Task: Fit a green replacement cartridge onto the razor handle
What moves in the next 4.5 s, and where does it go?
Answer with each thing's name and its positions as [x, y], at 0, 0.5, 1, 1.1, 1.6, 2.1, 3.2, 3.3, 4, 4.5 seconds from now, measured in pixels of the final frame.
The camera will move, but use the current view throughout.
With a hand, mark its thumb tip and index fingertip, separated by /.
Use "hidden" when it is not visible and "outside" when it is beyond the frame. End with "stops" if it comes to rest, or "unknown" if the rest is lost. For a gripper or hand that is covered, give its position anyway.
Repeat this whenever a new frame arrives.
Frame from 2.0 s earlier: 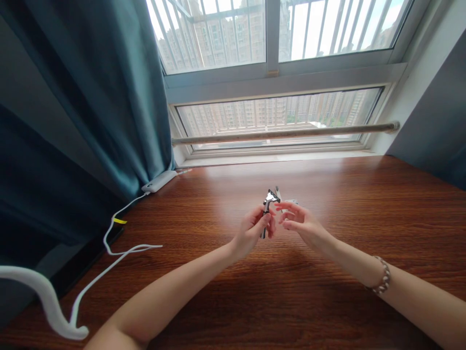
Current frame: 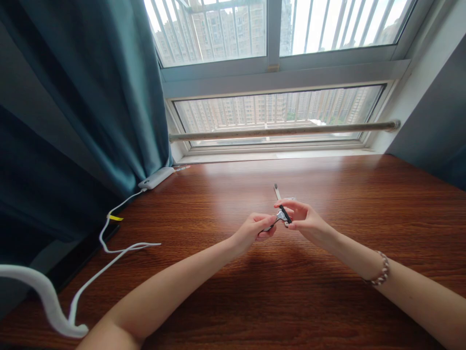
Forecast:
grey and black razor handle: [270, 227] [269, 225] [257, 216] [255, 215] [246, 224] [251, 217] [252, 218] [254, 221] [254, 221] [258, 234]
green and black razor cartridge: [285, 214] [287, 212] [276, 218] [273, 229] [271, 233] stops
white toothbrush: [279, 198] [279, 198] [279, 198] [279, 198] [279, 198] [269, 199] [275, 217] [276, 215] [280, 212] [273, 214]
left hand: [275, 217]/[269, 235] [272, 214]/[268, 235] [258, 197]/[261, 221] [255, 196]/[257, 220] [249, 207]/[248, 226] [250, 213]/[250, 221] [254, 221]/[259, 222] [255, 226]/[260, 226] [257, 226]/[262, 223] [263, 227]/[263, 227]
right hand: [287, 228]/[279, 207] [288, 225]/[281, 205] [277, 229]/[272, 214] [273, 239]/[269, 223] [272, 245]/[272, 231] [285, 217]/[281, 207] [297, 233]/[298, 238] [296, 232]/[299, 238] [298, 228]/[301, 235] [297, 231]/[295, 233]

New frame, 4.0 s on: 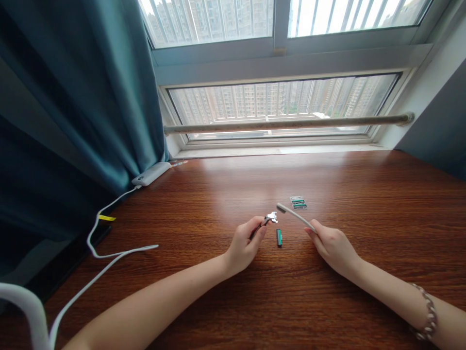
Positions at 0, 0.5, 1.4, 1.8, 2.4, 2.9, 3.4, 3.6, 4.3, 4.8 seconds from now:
grey and black razor handle: [261, 225] [267, 239] [265, 237] [263, 235] [260, 232] stops
left hand: [265, 229]/[271, 226] [272, 232]/[273, 231] [270, 229]/[277, 227] [266, 227]/[272, 222] [265, 224]/[272, 222] [265, 225]/[269, 221] [266, 225]/[269, 220] [264, 222]/[272, 222] [264, 224]/[272, 220] [265, 225]/[265, 216]

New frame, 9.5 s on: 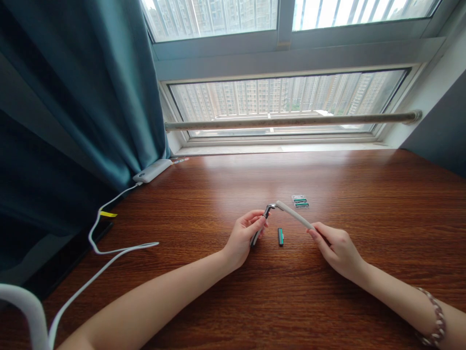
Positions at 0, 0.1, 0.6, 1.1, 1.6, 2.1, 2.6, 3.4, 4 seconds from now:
grey and black razor handle: [261, 225] [261, 224] [261, 226] [260, 235] [262, 237] [264, 237] [258, 223] [264, 211] [264, 213]
white toothbrush: [301, 219] [303, 216] [303, 215] [293, 225] [292, 227] [306, 213] [310, 211] [294, 209] [294, 210]
left hand: [265, 219]/[268, 216] [264, 218]/[269, 216] [263, 216]/[270, 217] [264, 217]/[271, 224] [272, 226]/[267, 224] [273, 227]/[267, 226] [261, 209]/[263, 215] [267, 203]/[263, 206] [267, 206]/[261, 202]
right hand: [311, 233]/[312, 240] [312, 231]/[313, 237] [312, 231]/[314, 238] [308, 235]/[308, 238] [307, 237]/[305, 239] [316, 229]/[312, 231] [314, 225]/[311, 223] [301, 217]/[297, 215] [301, 219]/[298, 215]

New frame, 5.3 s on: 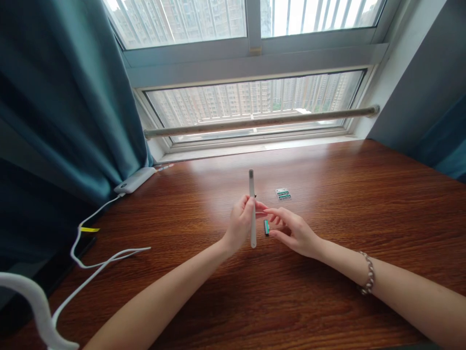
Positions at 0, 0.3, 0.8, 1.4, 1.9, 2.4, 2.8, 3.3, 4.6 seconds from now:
green and black razor cartridge: [267, 227] [267, 227] [272, 213] [275, 213] [288, 190] [291, 190] [291, 190] stops
white toothbrush: [253, 209] [252, 205] [249, 213] [261, 218] [268, 206] [272, 208] [272, 207] [271, 207] [268, 206]
left hand: [255, 199]/[260, 206] [254, 196]/[255, 201] [264, 202]/[259, 210] [274, 210]/[272, 221] [271, 206]/[277, 213] [276, 212]/[276, 217] [274, 210]/[277, 217] stops
right hand: [273, 233]/[267, 213] [270, 236]/[270, 215] [272, 222]/[272, 209] [275, 222]/[275, 205] [294, 191]/[288, 191] [298, 189]/[290, 192] [297, 190]/[288, 192] stops

